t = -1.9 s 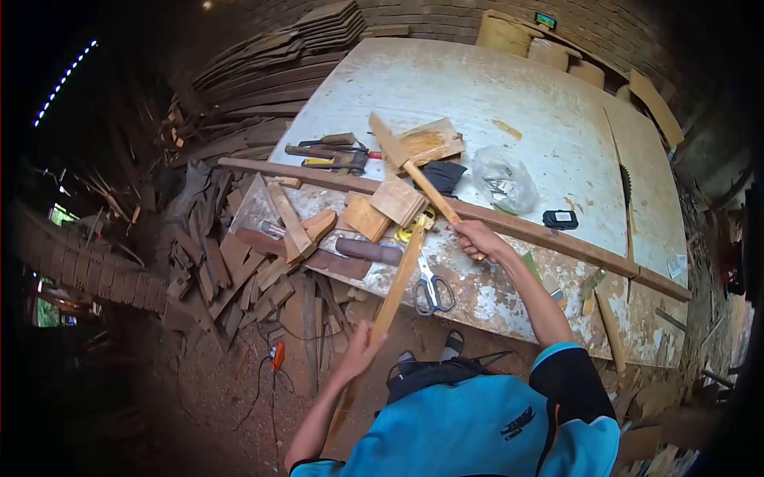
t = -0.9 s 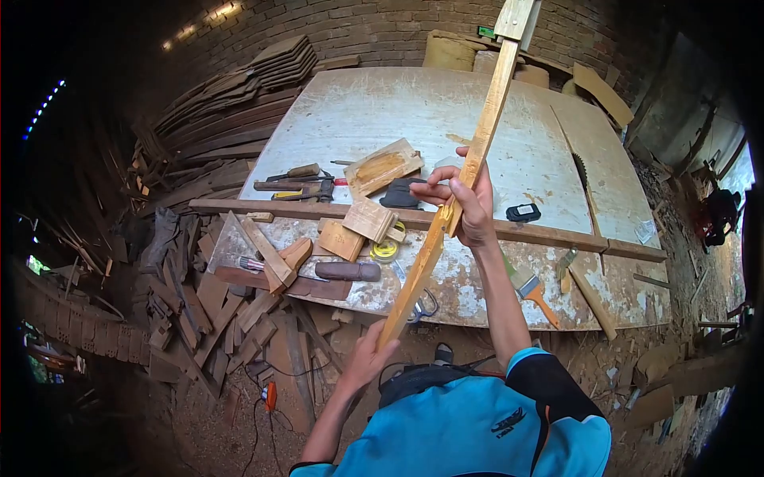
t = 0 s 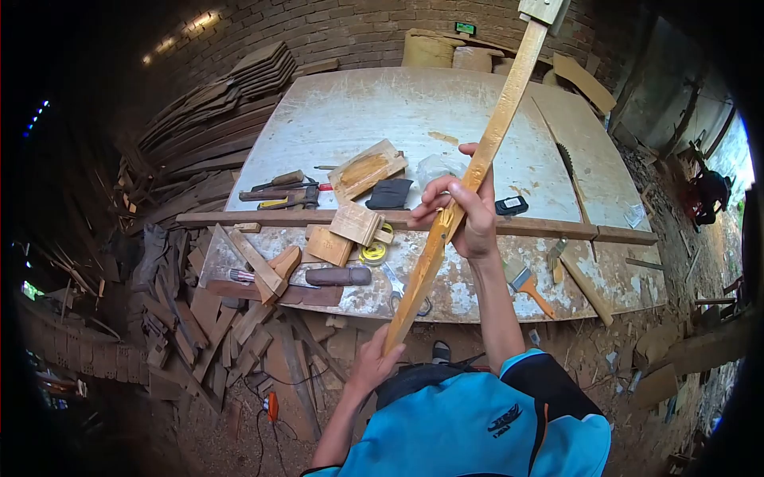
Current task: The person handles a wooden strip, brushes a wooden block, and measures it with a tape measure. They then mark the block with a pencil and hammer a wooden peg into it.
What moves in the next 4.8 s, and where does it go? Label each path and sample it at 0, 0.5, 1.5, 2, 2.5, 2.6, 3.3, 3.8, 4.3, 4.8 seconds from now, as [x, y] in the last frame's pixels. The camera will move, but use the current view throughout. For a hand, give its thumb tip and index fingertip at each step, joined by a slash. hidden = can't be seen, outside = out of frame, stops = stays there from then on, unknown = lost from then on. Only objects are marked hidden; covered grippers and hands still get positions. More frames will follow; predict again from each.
long plain wooden strip: [406, 310] [408, 314] [425, 320] [410, 320] [418, 317] [419, 318] [429, 324] [467, 336] [457, 311] [513, 252]
short wooden strip with forked plywood head: [511, 95] [526, 110] [488, 90] [443, 79] [483, 87] [489, 90] [532, 95] [634, 148] [644, 207] [624, 180]
left hand: [402, 347]/[392, 324] [404, 350]/[396, 326] [414, 361]/[411, 336] [409, 364]/[406, 342] [414, 366]/[416, 349] [414, 364]/[413, 347] [414, 368]/[404, 348] [432, 384]/[422, 348] [353, 363]/[344, 334] [446, 295]/[441, 290]
right hand: [455, 184]/[458, 147] [485, 189]/[481, 146] [457, 206]/[454, 147] [410, 198]/[428, 136] [422, 219]/[454, 135] [429, 218]/[460, 135] [461, 220]/[483, 145] [543, 245]/[573, 169] [590, 219]/[602, 204] [589, 188]/[587, 195]

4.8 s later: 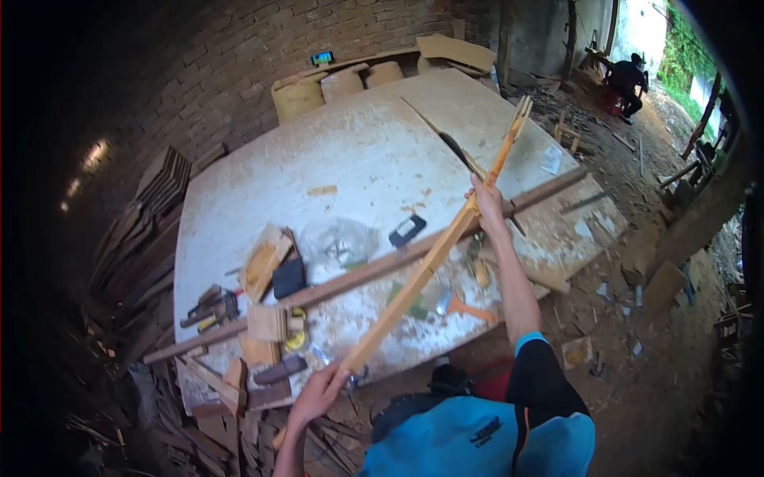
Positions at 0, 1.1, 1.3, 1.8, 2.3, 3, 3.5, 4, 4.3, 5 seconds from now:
long plain wooden strip: [403, 298] [414, 166] stops
short wooden strip with forked plywood head: [506, 147] [422, 154] [423, 159] [436, 160] stops
black cloth pouch: [289, 277] [289, 277] [289, 277] [289, 277] [289, 277] [289, 277] [289, 277] [249, 297] [276, 290] [276, 290]
left hand: [347, 373]/[347, 366] [432, 182]/[424, 176] [418, 258]/[419, 252] [272, 347]/[240, 344] [276, 362]/[249, 362] [225, 381]/[214, 387] [287, 329]/[253, 307] stops
right hand: [472, 176]/[475, 183] [441, 213]/[438, 198] [444, 206]/[446, 189] [428, 305]/[421, 285] [424, 323]/[420, 308] [425, 323]/[422, 309] [415, 321]/[413, 306] [251, 300]/[244, 291] [289, 274]/[301, 254] [287, 262]/[292, 233]

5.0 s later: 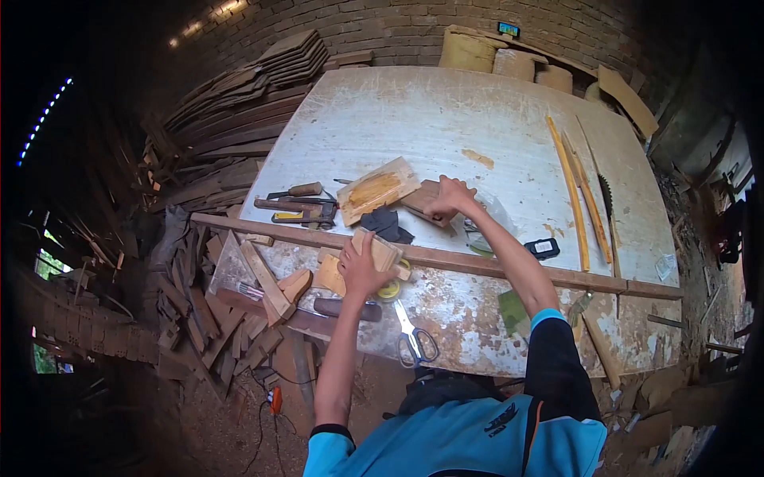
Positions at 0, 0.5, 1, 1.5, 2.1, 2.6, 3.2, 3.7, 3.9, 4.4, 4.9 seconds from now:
dark brown grooved wooden block: [425, 200] [464, 268] [460, 305] [453, 305] [452, 300] [442, 302] [451, 302] [449, 303] [447, 302] [449, 307] [444, 303]
green-backed sandpaper piece: [512, 311] [511, 308] [510, 304] [487, 298] [466, 305] hidden hidden hidden hidden hidden hidden
left hand: [394, 273]/[371, 233] [403, 265]/[366, 230] [473, 336]/[461, 273] [459, 333]/[452, 271] [455, 337]/[443, 270] [436, 305]/[429, 277] [450, 299]/[443, 275] [454, 299]/[445, 279] [454, 298]/[445, 280] [451, 302]/[446, 272] [446, 302]/[445, 273]
right hand: [431, 214]/[446, 186] [489, 322]/[487, 269] [489, 328]/[507, 301] [489, 310]/[492, 285] [473, 317]/[459, 293] [468, 307]/[455, 292] [476, 307]/[465, 287] [473, 314]/[463, 289] [473, 315]/[464, 292] [467, 301]/[457, 282] [469, 306]/[458, 279]

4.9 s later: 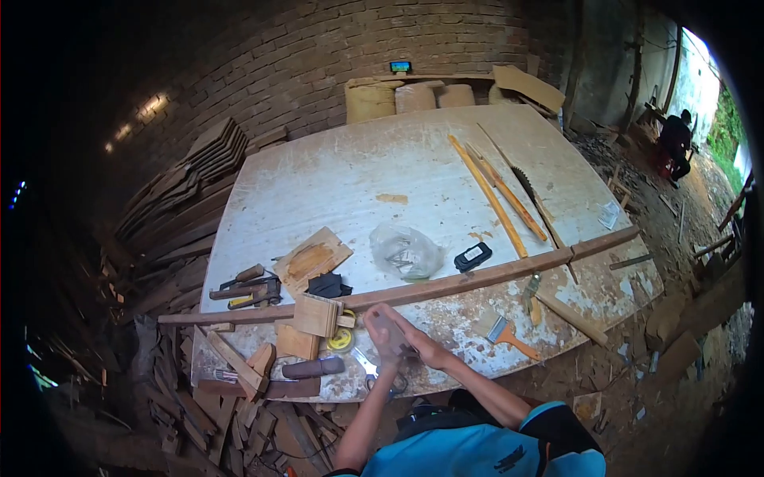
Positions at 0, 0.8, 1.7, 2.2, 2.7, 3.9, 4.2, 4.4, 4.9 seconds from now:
dark brown grooved wooden block: [392, 335] [407, 326] [415, 325] [417, 330] [416, 329] [407, 349] [403, 355] [403, 356] [417, 343]
green-backed sandpaper piece: hidden hidden hidden hidden hidden [412, 339] [409, 342] [411, 342] [416, 321]
left hand: [383, 331]/[379, 308] [398, 318]/[391, 290] [403, 315]/[392, 289] [410, 316]/[401, 285] [397, 321]/[403, 295] [387, 338]/[398, 309] [388, 341]/[396, 311] [390, 340]/[397, 309] [401, 332]/[403, 297]
right hand: [405, 328]/[390, 308] [413, 307]/[400, 293] [404, 312]/[393, 283] [414, 314]/[418, 283] [409, 323]/[416, 290] [402, 359]/[393, 323] [401, 358]/[392, 321] [404, 359]/[395, 322] [408, 335]/[402, 298]

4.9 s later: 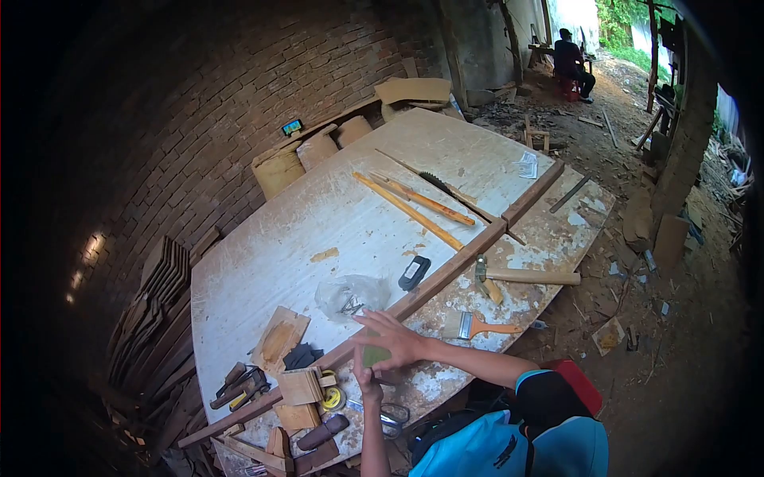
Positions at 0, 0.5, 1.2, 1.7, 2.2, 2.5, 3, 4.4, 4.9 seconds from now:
dark brown grooved wooden block: [387, 373] [385, 377] [380, 361] [384, 365] [388, 370] [389, 371] [369, 364] [372, 369] [379, 378]
green-backed sandpaper piece: [375, 355] [379, 373] hidden hidden hidden hidden [397, 340] [397, 341] [386, 353]
left hand: [364, 370]/[358, 339] [358, 372]/[359, 342] [367, 368]/[360, 338] [352, 369]/[351, 343] [372, 369]/[353, 339] [371, 370]/[351, 342] [341, 353]/[350, 348] [340, 363]/[346, 361] [362, 366]/[360, 356]
right hand: [373, 370]/[353, 341] [376, 378]/[354, 352] [370, 357]/[360, 321] [365, 378]/[354, 348] [362, 351]/[356, 326] [360, 347]/[355, 323] [387, 326]/[376, 327] [390, 342]/[373, 323] [368, 358]/[359, 343]

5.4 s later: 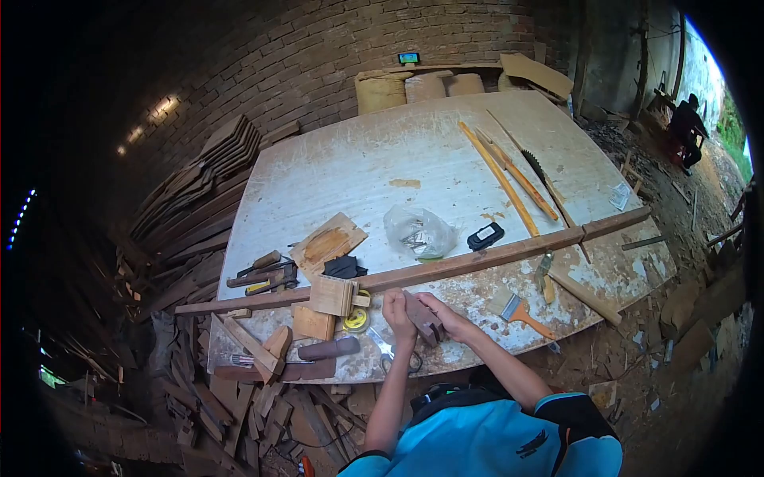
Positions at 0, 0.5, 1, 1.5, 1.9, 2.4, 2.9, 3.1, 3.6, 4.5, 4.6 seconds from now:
dark brown grooved wooden block: [424, 318] hidden hidden hidden [422, 295] hidden hidden hidden [416, 316] [439, 307] [437, 308]
green-backed sandpaper piece: [425, 304] [409, 312] [419, 306] [416, 316] [417, 310] [419, 302] [422, 314] [423, 305] [429, 298] [428, 267] [423, 267]
left hand: [398, 295]/[404, 300] [402, 294]/[410, 288] [410, 288]/[421, 288] [408, 286]/[420, 292] [412, 287]/[418, 296] [403, 287]/[409, 292] [404, 288]/[408, 297] [412, 282]/[413, 289] [431, 268]/[428, 277] [413, 261]/[417, 270] [408, 265]/[415, 272]
right hand: [422, 297]/[412, 297] [394, 311]/[412, 286] [399, 308]/[429, 279] [393, 311]/[426, 284] [412, 291]/[440, 282] [396, 311]/[431, 276] [406, 277]/[424, 274] [416, 271]/[429, 264] [414, 309]/[434, 272] [412, 264]/[438, 254] [405, 264]/[434, 259]

